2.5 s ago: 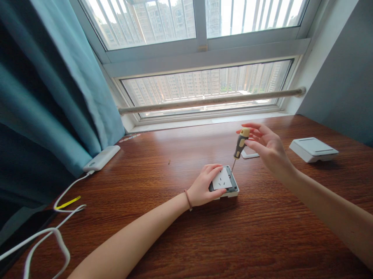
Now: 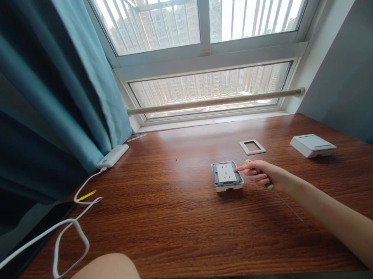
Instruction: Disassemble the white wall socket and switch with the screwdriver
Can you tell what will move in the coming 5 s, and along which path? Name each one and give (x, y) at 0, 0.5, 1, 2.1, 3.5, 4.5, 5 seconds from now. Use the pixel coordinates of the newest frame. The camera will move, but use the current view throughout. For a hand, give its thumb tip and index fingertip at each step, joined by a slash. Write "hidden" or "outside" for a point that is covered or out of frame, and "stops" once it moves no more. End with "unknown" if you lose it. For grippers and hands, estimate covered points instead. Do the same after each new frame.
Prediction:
yellow and grey screwdriver: (270, 186) (269, 185) (273, 186) (269, 182) (263, 181) (260, 174) (264, 162)
small dark screw: hidden hidden (236, 172) (238, 163) hidden (177, 159) (178, 158)
right hand: (243, 169)/(238, 170) (244, 167)/(242, 168) (244, 169)/(243, 170) (246, 163)/(246, 163) (243, 165)/(244, 165) (252, 155)/(256, 160) (271, 142)/(270, 147)

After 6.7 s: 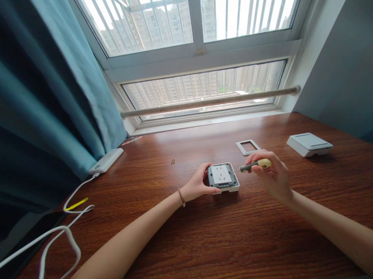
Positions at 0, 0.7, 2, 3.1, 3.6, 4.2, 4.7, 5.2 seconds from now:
yellow and grey screwdriver: (249, 167) (250, 167) (250, 168) (251, 166) (272, 160) (255, 189) (254, 187) (256, 185)
grey and white socket module: (221, 175) (221, 176) (221, 177) (219, 178) (218, 174) (223, 171) (223, 172) (213, 165)
left hand: (220, 193)/(215, 166) (220, 193)/(214, 167) (220, 197)/(212, 168) (214, 189)/(210, 166) (212, 182)/(208, 164) (220, 192)/(211, 162) (222, 192)/(212, 160) (214, 179)/(206, 161)
right hand: (252, 166)/(255, 161) (252, 167)/(254, 162) (253, 168)/(254, 163) (262, 154)/(260, 153) (277, 137)/(272, 143) (233, 174)/(239, 180) (233, 177)/(238, 180) (239, 162)/(240, 170)

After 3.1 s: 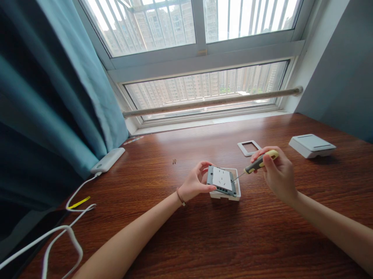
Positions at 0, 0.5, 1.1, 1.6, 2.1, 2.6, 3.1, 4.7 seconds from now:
yellow and grey screwdriver: (253, 167) (275, 162) (257, 190) (256, 188) (258, 186) (258, 185) (260, 182) (257, 178)
grey and white socket module: (221, 179) (220, 175) (225, 172) (224, 173) (215, 166) (217, 167) (230, 160) (227, 170)
white socket back box: (226, 192) (226, 192) (226, 192) (226, 192) (226, 192) (226, 192) (227, 187) (202, 164)
left hand: (215, 190)/(212, 166) (214, 183)/(210, 164) (221, 193)/(213, 163) (224, 193)/(214, 160) (216, 179)/(208, 162) (217, 183)/(208, 162) (224, 195)/(212, 158) (207, 169)/(189, 152)
right hand: (264, 155)/(262, 155) (279, 138)/(274, 144) (235, 175)/(240, 181) (235, 177)/(240, 181) (240, 163)/(241, 171) (237, 168)/(243, 176) (242, 166)/(247, 171) (236, 172)/(239, 174)

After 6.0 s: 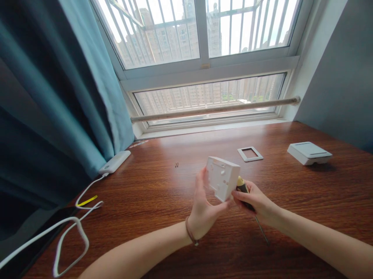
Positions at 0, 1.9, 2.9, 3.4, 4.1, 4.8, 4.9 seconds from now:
yellow and grey screwdriver: (249, 205) (257, 171) (284, 159) (285, 159) stops
white socket back box: (222, 177) (148, 158) stops
white square cover frame: (250, 154) (250, 154) (250, 154) (250, 154) (249, 152) (242, 152) (236, 155)
left hand: (231, 200)/(205, 167) (154, 159)/(133, 154) (227, 186)/(220, 159) (228, 187)/(221, 161) (228, 188)/(221, 162) (218, 168)/(216, 162) (216, 167)/(216, 165)
right hand: (232, 191)/(235, 195) (248, 155)/(248, 165) (275, 154)/(276, 150) (279, 154)/(280, 151) (256, 159)/(252, 155) (249, 161)/(244, 160) (243, 167)/(237, 166)

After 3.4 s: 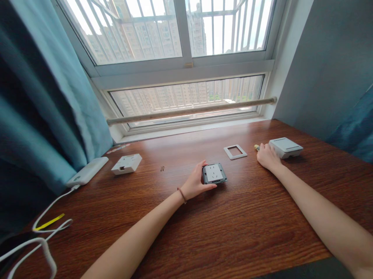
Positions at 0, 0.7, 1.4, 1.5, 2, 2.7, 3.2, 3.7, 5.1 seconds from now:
white square cover frame: (235, 152) (234, 151) (226, 152) (219, 156) (211, 167) (213, 170) (213, 171) (213, 172) (215, 165)
left hand: (215, 187)/(207, 162) (215, 188)/(208, 162) (204, 169)/(203, 163) (203, 168)/(203, 166) (203, 168)/(202, 175) (205, 169)/(203, 162) (205, 170)/(205, 165) (208, 173)/(207, 169) (212, 174)/(210, 171)
right hand: (260, 150)/(262, 148) (241, 157)/(237, 153) (234, 159)/(230, 159) (228, 166)/(223, 165) (224, 176)/(219, 165) (223, 171)/(220, 164) (224, 172)/(221, 167) (223, 173)/(220, 168) (223, 170)/(221, 169)

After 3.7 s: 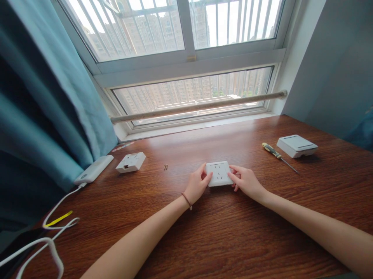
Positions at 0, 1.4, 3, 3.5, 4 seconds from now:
grey and white socket module: (219, 173) (221, 166) (153, 156) stops
white square cover frame: (219, 173) (221, 166) (153, 156) stops
left hand: (213, 173)/(212, 168) (217, 175)/(215, 171) (145, 158)/(149, 159) unknown

